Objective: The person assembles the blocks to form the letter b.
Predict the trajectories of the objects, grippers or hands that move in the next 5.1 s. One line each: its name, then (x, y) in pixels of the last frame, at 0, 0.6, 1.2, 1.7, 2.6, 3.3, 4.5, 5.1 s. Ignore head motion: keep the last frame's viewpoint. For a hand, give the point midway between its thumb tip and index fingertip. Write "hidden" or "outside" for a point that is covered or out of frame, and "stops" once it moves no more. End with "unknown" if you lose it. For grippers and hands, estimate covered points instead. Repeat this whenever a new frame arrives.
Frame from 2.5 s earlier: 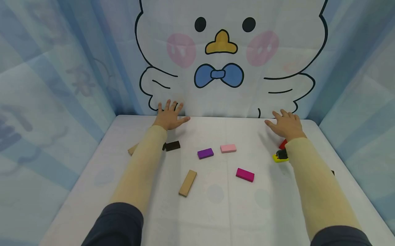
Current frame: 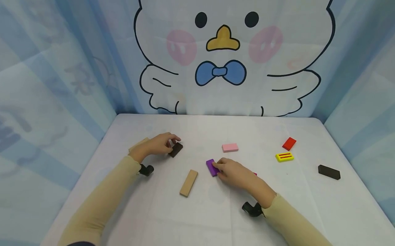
purple block: (212, 167) (214, 176) (213, 181) stops
short dark brown block: (176, 150) (181, 151) (195, 154) (207, 158) (213, 163) stops
long plain wooden block: (189, 183) (189, 183) (189, 183) (189, 183) (189, 183) (189, 183) (189, 178) (194, 163)
left hand: (177, 145) (183, 148) (197, 151) (208, 155) (214, 161) (206, 164) (189, 177) (194, 161)
right hand: (217, 168) (218, 179) (217, 184) (216, 184) (216, 184) (216, 184) (215, 176) (214, 176)

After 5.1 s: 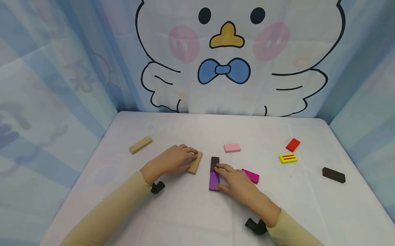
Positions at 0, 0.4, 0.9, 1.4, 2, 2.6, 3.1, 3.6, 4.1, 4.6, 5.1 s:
long plain wooden block: (195, 163) (199, 155) (207, 149) (213, 148) stops
long plain wooden block: (141, 144) (141, 144) (141, 144) (141, 144) (141, 144) (141, 144) (141, 144) (141, 144) (141, 145) (142, 145) (150, 143)
left hand: (196, 161) (200, 153) (206, 148) (214, 147) (217, 148) (214, 148) (187, 145) (143, 141) (143, 141) (143, 142) (152, 141)

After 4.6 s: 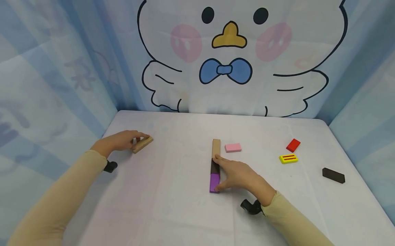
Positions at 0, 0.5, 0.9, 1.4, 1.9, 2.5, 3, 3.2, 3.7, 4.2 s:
long plain wooden block: (143, 144) (151, 143) (159, 140) (172, 136) (184, 133) (198, 131) (207, 131) (209, 130) (215, 131) (216, 131)
left hand: (144, 141) (153, 140) (160, 137) (173, 134) (184, 132) (198, 129) (207, 129) (210, 129) (215, 130) (216, 131)

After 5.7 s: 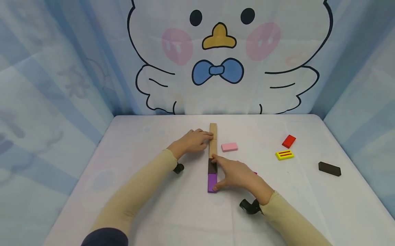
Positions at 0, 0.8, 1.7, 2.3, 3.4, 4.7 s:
left hand: (211, 140) (214, 156) (215, 156) unknown
right hand: (212, 171) (233, 152) (238, 143) (234, 146) (229, 146) (244, 163)

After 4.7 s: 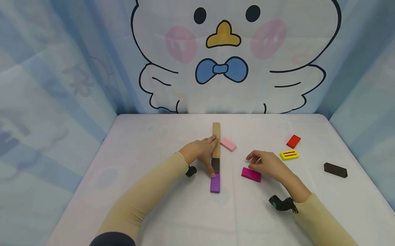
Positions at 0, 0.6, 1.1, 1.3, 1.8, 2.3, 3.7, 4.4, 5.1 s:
magenta block: (251, 174) (250, 174) (247, 167) (245, 164) (243, 159) (241, 157) stops
right hand: (248, 164) (252, 173) (249, 167) (248, 164) (246, 159) (244, 157) (241, 154) (257, 151) (290, 155)

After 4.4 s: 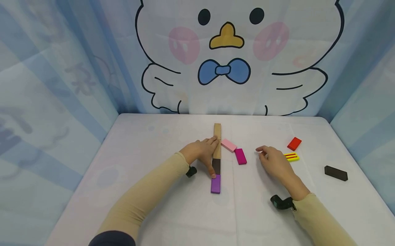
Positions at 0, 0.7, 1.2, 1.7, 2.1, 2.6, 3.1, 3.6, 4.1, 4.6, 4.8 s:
yellow block with red stripes: (291, 157) (289, 158) (286, 164) (274, 170) (265, 172) (254, 173) (249, 172) stops
right hand: (258, 153) (291, 157) (287, 163) (274, 167) (264, 167) (254, 168) (251, 169) (250, 169) (250, 170) (249, 167) (254, 166)

